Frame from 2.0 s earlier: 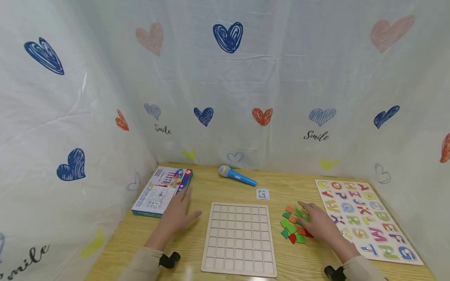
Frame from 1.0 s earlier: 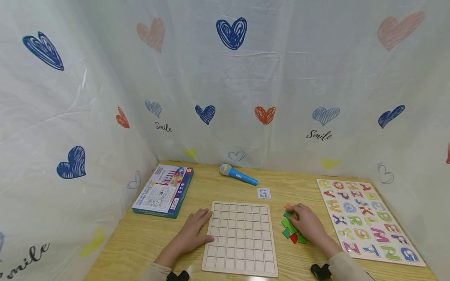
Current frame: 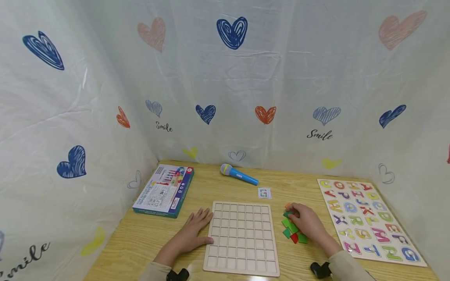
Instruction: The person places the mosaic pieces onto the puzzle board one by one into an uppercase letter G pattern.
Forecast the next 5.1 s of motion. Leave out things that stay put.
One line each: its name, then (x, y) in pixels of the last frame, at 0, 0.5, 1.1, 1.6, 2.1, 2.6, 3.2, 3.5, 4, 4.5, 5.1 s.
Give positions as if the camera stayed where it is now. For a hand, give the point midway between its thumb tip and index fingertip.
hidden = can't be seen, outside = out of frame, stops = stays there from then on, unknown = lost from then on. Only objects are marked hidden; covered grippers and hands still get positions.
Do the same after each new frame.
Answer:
dark green quarter-circle tile: (287, 214) (276, 211) (244, 213) (232, 213) stops
right hand: (287, 217) (275, 213) (243, 214) (230, 213) (229, 217) (231, 216) (252, 215) (265, 216) (288, 214) (299, 215) (298, 214)

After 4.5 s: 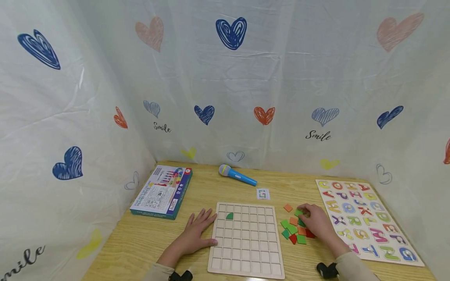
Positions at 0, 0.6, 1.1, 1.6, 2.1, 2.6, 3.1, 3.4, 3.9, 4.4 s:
light green square tile: (298, 213) (298, 213) (283, 214) (260, 215) (241, 216) (238, 215) stops
right hand: (298, 216) (296, 215) (281, 214) (258, 217) (239, 217) (235, 218) (235, 219) (238, 216) (256, 214) (277, 212)

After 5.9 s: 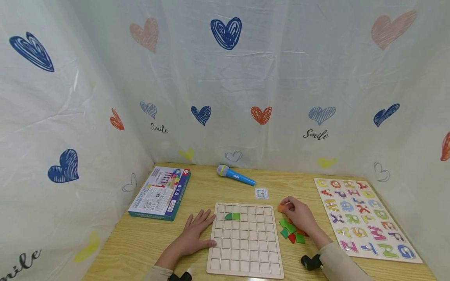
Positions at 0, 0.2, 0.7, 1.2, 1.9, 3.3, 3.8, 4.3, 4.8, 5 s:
orange square tile: (282, 208) (278, 208) (259, 211) (245, 215) stops
dark green quarter-circle tile: (300, 222) (300, 222) (300, 222) (300, 222) (300, 222) hidden (299, 220) (298, 220) (287, 215) (280, 213)
right hand: (282, 209) (277, 209) (258, 212) (245, 215) (242, 219) (295, 221) (297, 223) (295, 221) (286, 214) (278, 214)

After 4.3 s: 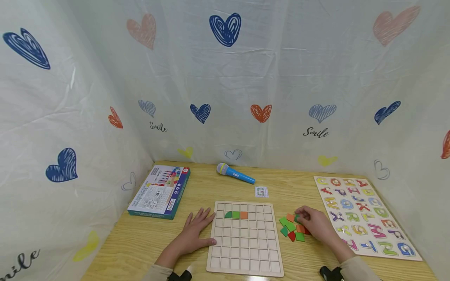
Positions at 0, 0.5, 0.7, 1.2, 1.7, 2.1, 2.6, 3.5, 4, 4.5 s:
dark green quarter-circle tile: (297, 218) (287, 213) (280, 211) (257, 213) (251, 215) stops
right hand: (295, 219) (286, 213) (278, 212) (256, 214) (250, 218) (249, 218) (258, 219) (300, 220) stops

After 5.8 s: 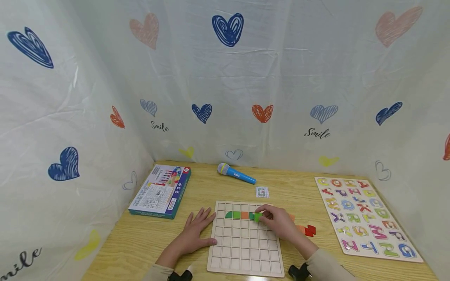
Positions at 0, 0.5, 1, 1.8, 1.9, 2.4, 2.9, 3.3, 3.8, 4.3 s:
light green square tile: (258, 217) (235, 221) (228, 222) stops
right hand: (256, 218) (233, 222) (225, 224) (232, 225) (235, 225) (257, 223) (280, 221) (289, 219) (290, 218) (281, 216)

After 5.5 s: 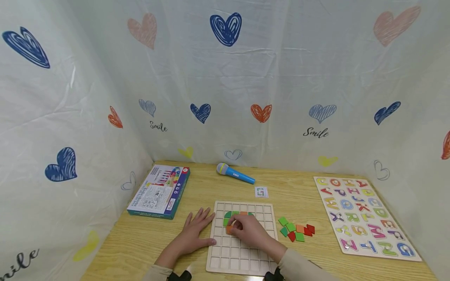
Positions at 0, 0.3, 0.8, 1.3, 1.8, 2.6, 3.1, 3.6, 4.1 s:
light green square tile: (283, 221) (283, 221) (283, 221) (283, 221) (283, 221) (285, 221) (285, 219) (273, 219) (250, 230)
right hand: (226, 231) (223, 233) (223, 234) (238, 231) (266, 224) (281, 223) (283, 221) (272, 220) (248, 231)

